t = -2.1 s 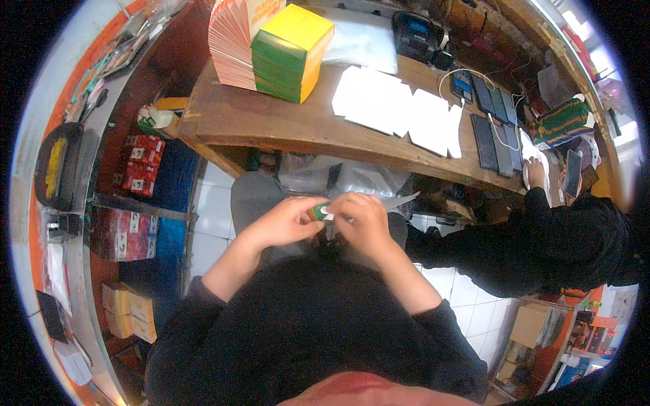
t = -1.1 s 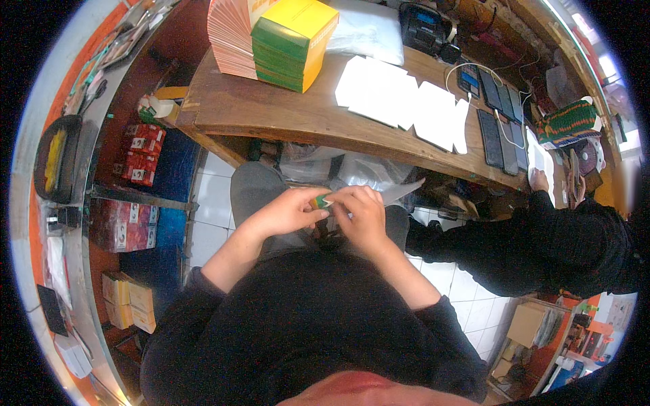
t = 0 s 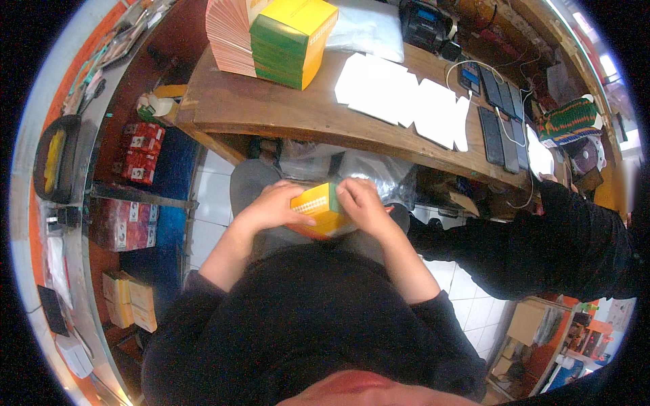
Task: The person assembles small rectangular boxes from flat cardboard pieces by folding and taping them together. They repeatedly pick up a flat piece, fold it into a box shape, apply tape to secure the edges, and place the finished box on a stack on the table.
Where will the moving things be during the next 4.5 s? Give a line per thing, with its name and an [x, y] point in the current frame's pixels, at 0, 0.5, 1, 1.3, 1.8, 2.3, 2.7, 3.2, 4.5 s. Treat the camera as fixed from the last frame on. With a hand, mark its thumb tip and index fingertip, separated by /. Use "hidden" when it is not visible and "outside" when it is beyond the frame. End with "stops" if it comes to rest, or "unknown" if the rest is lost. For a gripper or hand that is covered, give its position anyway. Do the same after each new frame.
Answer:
yellow, green and orange cardboard box: [320, 208] [318, 189] [320, 181] [317, 179] [330, 177] [348, 211] [330, 215] [332, 209] [335, 199]
left hand: [312, 215]/[310, 202] [316, 190]/[319, 182] [319, 188]/[321, 180] [311, 184]/[311, 175] [327, 197]/[332, 183] [340, 219]/[339, 206] [319, 215]/[315, 210] [321, 222]/[321, 216] [322, 232]/[325, 234]
right hand: [333, 198]/[338, 185] [332, 193]/[332, 180] [333, 188]/[340, 191] [329, 195]/[335, 193] [328, 195]/[331, 196] [363, 218]/[365, 212] [345, 218]/[344, 212] [336, 227]/[333, 226] [361, 202]/[366, 194]

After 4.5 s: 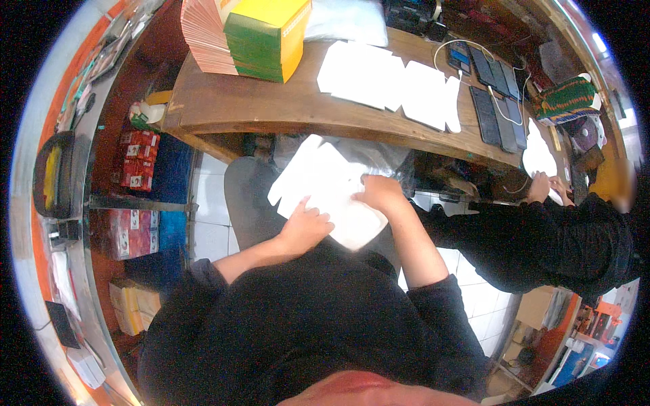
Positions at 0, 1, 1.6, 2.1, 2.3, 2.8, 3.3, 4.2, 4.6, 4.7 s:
yellow, green and orange cardboard box: [329, 191] [309, 180] [301, 171] [326, 192] [321, 195] [317, 173] [310, 192] [333, 183] stops
left hand: [318, 225]/[321, 227] [319, 187]/[314, 187] [334, 202]/[335, 193] [300, 168]/[313, 177] [305, 177]/[314, 175] [314, 176]/[314, 168] [272, 166]/[290, 164] [314, 205]/[324, 196] [312, 208]/[324, 198] [312, 211]/[325, 202]
right hand: [356, 192]/[361, 184] [328, 191]/[332, 196] [318, 190]/[320, 175] [334, 181]/[335, 172] [329, 181]/[333, 173] [316, 186]/[321, 192] [333, 170]/[337, 153] [328, 208]/[325, 205] stops

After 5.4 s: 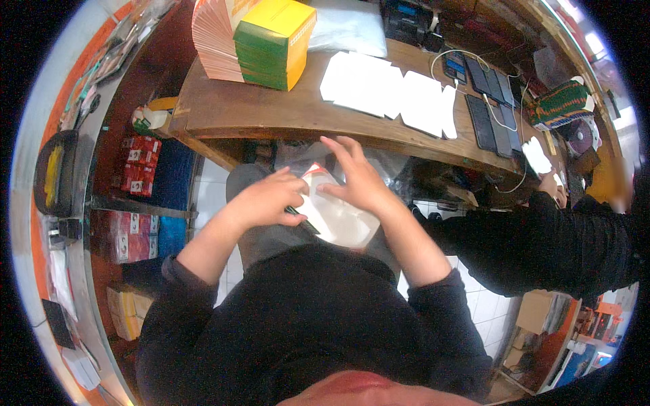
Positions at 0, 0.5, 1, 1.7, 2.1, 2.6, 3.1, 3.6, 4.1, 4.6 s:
yellow, green and orange cardboard box: [330, 211] [313, 180] [305, 161] [306, 149] [300, 146] [275, 16] [258, 21] [273, 19] stops
yellow, green and orange cardboard box: [387, 91] [387, 91] [387, 91] [387, 91] [387, 91] [387, 91] [387, 91] [387, 86] [390, 64] [331, 193]
left hand: [302, 216]/[292, 207] [296, 115]/[291, 137] [286, 111]/[283, 123] [300, 136]/[291, 126] [282, 133]/[287, 120] [248, 150]/[243, 131] [269, 182]/[272, 166] [276, 191]/[281, 177] [286, 186]/[287, 164] [305, 182]/[307, 176]
right hand: [323, 188]/[326, 152] [325, 111]/[327, 130] [315, 141]/[316, 147] [320, 164]/[313, 129] [329, 161]/[331, 124] [294, 48]/[306, 0] [270, 58]/[263, 14] [360, 114]/[363, 94] [400, 70]/[394, 56] [335, 188]/[331, 181]

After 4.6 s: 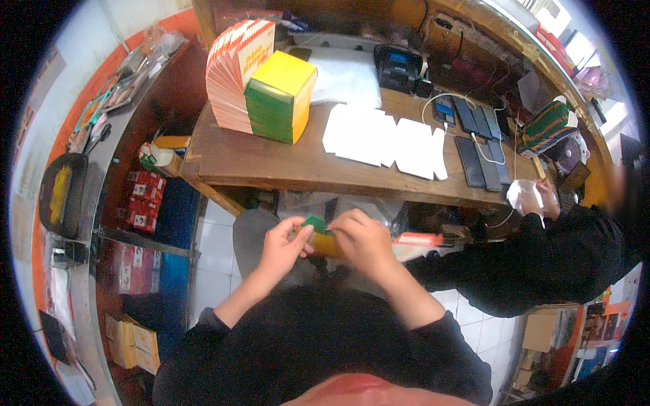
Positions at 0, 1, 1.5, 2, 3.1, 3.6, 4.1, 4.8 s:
yellow, green and orange cardboard box: [335, 240] [318, 256] [308, 227] [318, 224] [331, 257] [337, 247] [331, 254] [327, 243]
left hand: [310, 229]/[311, 223] [318, 261]/[312, 256] [304, 229]/[309, 225] [308, 230]/[308, 225] [320, 261]/[320, 257] [321, 256]/[321, 248] [325, 271]/[323, 262] [319, 227]/[324, 231]
right hand: [338, 235]/[334, 229] [327, 253]/[325, 245] [320, 242]/[322, 233] [317, 243]/[320, 243] [343, 260]/[341, 257] [341, 269]/[335, 267] [335, 267]/[332, 265] [343, 237]/[336, 233]

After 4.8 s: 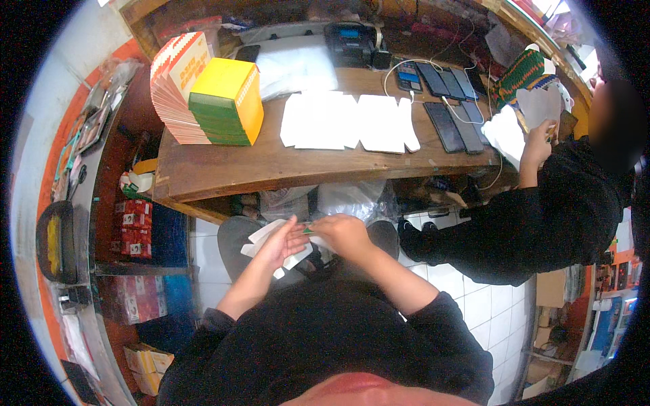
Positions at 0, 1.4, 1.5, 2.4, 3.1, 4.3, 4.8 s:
yellow, green and orange cardboard box: [303, 240] [314, 229] [311, 232] [292, 211] [311, 224] [322, 243] [299, 208]
left hand: [296, 223]/[304, 225] [279, 210]/[294, 216] [275, 211]/[292, 215] [296, 219]/[293, 209] [283, 226]/[286, 228] [288, 260]/[285, 256] [256, 161]/[267, 159]
right hand: [321, 229]/[314, 226] [309, 218]/[302, 212] [308, 220]/[302, 213] [296, 222]/[297, 223] [314, 228]/[309, 221] [311, 221]/[310, 199] [286, 153]/[284, 158]

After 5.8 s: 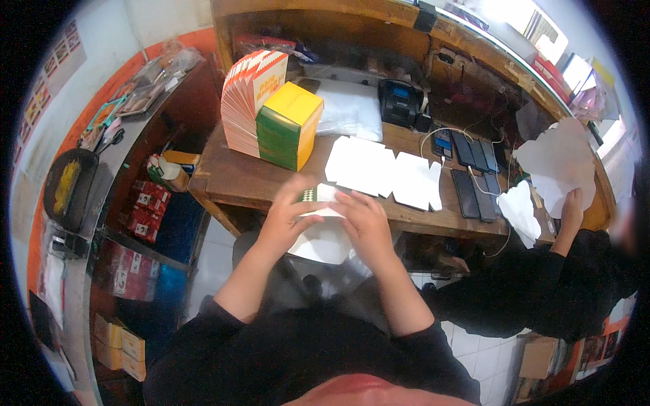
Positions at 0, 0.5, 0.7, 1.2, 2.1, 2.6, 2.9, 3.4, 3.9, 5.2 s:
yellow, green and orange cardboard box: [324, 222] [359, 135] [298, 97] [288, 101] stops
left hand: [321, 214]/[320, 198] [261, 199]/[255, 173] [272, 232]/[269, 212] [344, 264]/[346, 245] [364, 286]/[369, 258] [363, 287]/[370, 258] [361, 280]/[367, 258] [364, 286]/[371, 260] [364, 289]/[371, 260] [363, 282]/[369, 258]
right hand: [340, 226]/[335, 199] [340, 188]/[357, 159] [307, 123]/[314, 88] [300, 114]/[306, 91] [386, 134]/[383, 136] stops

